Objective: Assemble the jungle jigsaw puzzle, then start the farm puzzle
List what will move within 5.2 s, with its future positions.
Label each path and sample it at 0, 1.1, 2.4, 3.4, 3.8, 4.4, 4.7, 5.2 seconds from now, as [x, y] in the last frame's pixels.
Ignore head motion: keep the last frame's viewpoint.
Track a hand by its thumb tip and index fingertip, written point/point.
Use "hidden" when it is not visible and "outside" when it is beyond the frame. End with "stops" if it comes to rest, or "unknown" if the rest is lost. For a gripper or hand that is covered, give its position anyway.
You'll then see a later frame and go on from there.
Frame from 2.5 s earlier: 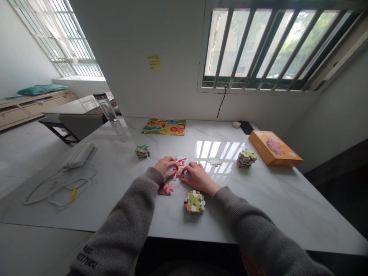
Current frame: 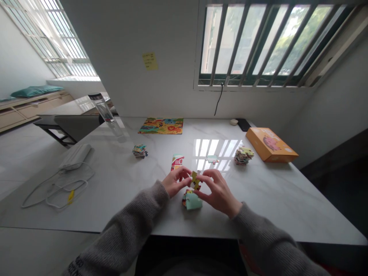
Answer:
yellow-green patterned puzzle piece: [195, 181] [195, 167] [195, 171] [196, 175] stops
pale blue puzzle piece with red spot: [212, 159] [212, 159] [213, 160] [203, 161] [194, 164] [196, 164] stops
left hand: [192, 179]/[191, 175] [190, 171]/[192, 162] [191, 176]/[192, 170] [191, 174]/[193, 177] [191, 177]/[194, 176] stops
right hand: [196, 191]/[196, 180] [198, 167]/[200, 164] [222, 161]/[214, 157] [207, 159]/[203, 159] [197, 161]/[195, 160] [193, 164]/[196, 161] [197, 169]/[194, 166] [200, 166]/[195, 168]

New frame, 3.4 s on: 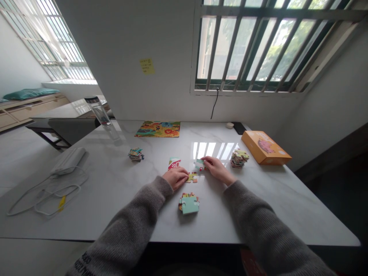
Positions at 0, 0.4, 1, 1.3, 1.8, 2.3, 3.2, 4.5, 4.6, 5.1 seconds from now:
yellow-green patterned puzzle piece: [192, 178] [193, 177] [193, 177] [193, 177] [193, 177] [194, 176] [204, 165] stops
pale blue puzzle piece with red spot: [200, 164] [190, 167] [193, 168] [193, 169] [193, 169] [196, 166] [203, 159] stops
plain mint green puzzle piece: [190, 205] [190, 205] [190, 205] [190, 205] [190, 205] [190, 205] [190, 205] [191, 177] [191, 175] [201, 172]
left hand: [188, 178]/[190, 180] [188, 180]/[191, 180] [189, 182]/[189, 179] [189, 181]/[189, 179] [189, 181]/[191, 178] [189, 181]/[192, 174] [180, 173]/[182, 172] [190, 175]/[188, 172] [190, 174]/[188, 172] [186, 168]/[186, 163]
right hand: [203, 162]/[200, 162] [194, 164]/[192, 164] [190, 167]/[192, 164] [194, 172]/[190, 170] [197, 170]/[192, 171] [193, 180]/[191, 172] [190, 185]/[187, 184] [191, 183]/[188, 169] [192, 180]/[190, 168] [202, 166]/[201, 167]

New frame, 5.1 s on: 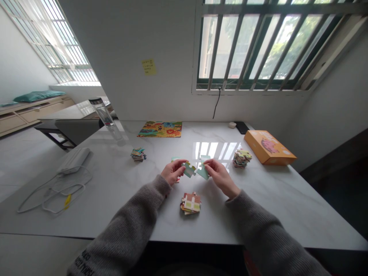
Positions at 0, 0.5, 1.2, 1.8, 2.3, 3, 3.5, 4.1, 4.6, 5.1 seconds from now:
plain mint green puzzle piece: [203, 172] [200, 183] [200, 183] [200, 183] [200, 183] [199, 181] [206, 180] [195, 171] [191, 169] [186, 167]
mint puzzle piece with yellow edge: [189, 169] [188, 173] [192, 166] [193, 171] [193, 169] [191, 180] stops
left hand: [187, 168]/[188, 163] [189, 168]/[186, 164] [187, 173]/[191, 166] [185, 175]/[190, 171] [176, 169]/[180, 166] [186, 183]/[188, 176] [187, 185]/[190, 180] [191, 173]/[190, 171] [191, 173]/[192, 165] [181, 173]/[186, 167]
right hand: [204, 166]/[203, 167] [198, 169]/[198, 174] [193, 172]/[195, 174] [195, 176]/[191, 169] [198, 174]/[194, 169] [196, 185]/[193, 178] [210, 186]/[212, 179] [199, 172]/[204, 174] [198, 172]/[201, 176] [198, 182]/[195, 175]

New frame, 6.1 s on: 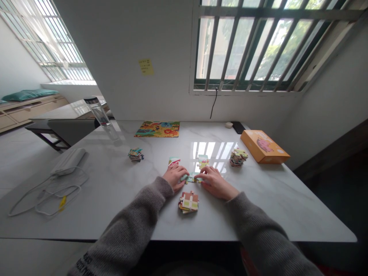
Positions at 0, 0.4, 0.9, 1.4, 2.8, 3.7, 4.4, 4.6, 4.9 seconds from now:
plain mint green puzzle piece: [187, 177] [189, 177] [189, 178] [188, 178] [190, 172] [204, 176] [200, 178] [200, 178] [197, 176]
mint puzzle piece with yellow edge: [196, 178] [196, 178] [197, 178] [195, 178] [187, 181] [192, 177] [193, 178] [194, 178] [190, 176]
left hand: [184, 181]/[188, 177] [184, 182]/[191, 178] [185, 181]/[191, 178] [186, 181]/[190, 177] [188, 172]/[188, 167] [186, 176]/[187, 172] [188, 181]/[189, 177] [187, 181]/[188, 177] [184, 179]/[186, 175]
right hand: [204, 182]/[194, 178] [205, 181]/[194, 177] [203, 181]/[195, 179] [199, 180]/[192, 180] [193, 170]/[193, 165] [211, 180]/[202, 170] [204, 181]/[197, 176] [206, 175]/[200, 171] [210, 172]/[205, 170]

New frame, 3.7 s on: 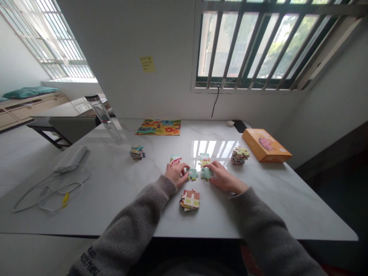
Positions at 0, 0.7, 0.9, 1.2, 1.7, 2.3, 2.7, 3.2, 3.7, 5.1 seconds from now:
yellow-green patterned puzzle piece: [205, 163] [205, 163] [205, 163] [205, 163] [205, 163] [205, 163] [205, 161] [212, 172] stops
pale blue puzzle piece with red spot: [204, 156] [204, 156] [204, 156] [204, 156] [204, 156] [204, 156] [205, 157] [209, 164] stops
plain mint green puzzle piece: [206, 174] [202, 176] [202, 176] [199, 174] [199, 174] [197, 172] [196, 165] [201, 165] stops
mint puzzle piece with yellow edge: [193, 175] [194, 176] [195, 176] [191, 174] [191, 174] [190, 172] [189, 167] [193, 166] [196, 167] hidden
left hand: [187, 174]/[189, 170] [189, 179]/[190, 176] [189, 179]/[190, 175] [186, 177]/[187, 173] [190, 179]/[193, 171] [189, 175]/[192, 169] [189, 171]/[189, 166] [194, 170]/[196, 163] [195, 169]/[199, 167] [190, 168]/[197, 167]
right hand: [213, 179]/[203, 168] [205, 179]/[199, 174] [208, 174]/[202, 169] [212, 171]/[207, 169] [209, 173]/[204, 171] [210, 171]/[204, 165] [203, 165]/[201, 158] [211, 179]/[208, 170] [210, 179]/[207, 169] [208, 177]/[204, 167]

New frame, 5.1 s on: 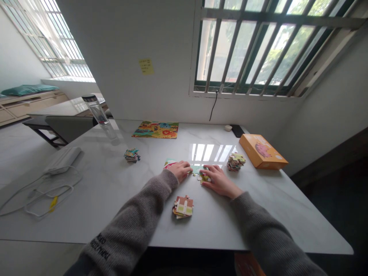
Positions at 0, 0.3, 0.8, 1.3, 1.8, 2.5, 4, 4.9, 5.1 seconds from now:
pink and red lettered puzzle section: [168, 165] [168, 166] [168, 169] [167, 173] [160, 172] [158, 168] stops
yellow-green patterned puzzle piece: [205, 178] [204, 178] [202, 173] [201, 170] stops
pale blue puzzle piece with red spot: [203, 169] [202, 169] [200, 165] [198, 162] [198, 160] [201, 161] stops
plain mint green puzzle piece: [196, 169] [196, 169] [193, 165] [191, 163] stops
mint puzzle piece with yellow edge: hidden [188, 169] [185, 166] [183, 162] stops
brown puzzle piece with yellow windows: [184, 205] [184, 205] [184, 205] [184, 205] [184, 205] [181, 205] [189, 173] [199, 180] [206, 192]
left hand: [186, 173]/[192, 172] [179, 172]/[183, 168] [177, 167]/[179, 164] [172, 180]/[173, 164] [167, 180]/[170, 164] [171, 171]/[174, 165] [184, 183]/[187, 167] [180, 176]/[182, 164] [176, 174]/[180, 168]
right hand: [203, 183]/[199, 172] [203, 182]/[198, 174] [201, 177]/[197, 170] [201, 174]/[197, 167] [201, 170]/[197, 165] [180, 218]/[182, 202] [193, 175]/[191, 167] [203, 176]/[200, 174] [210, 187]/[208, 187]

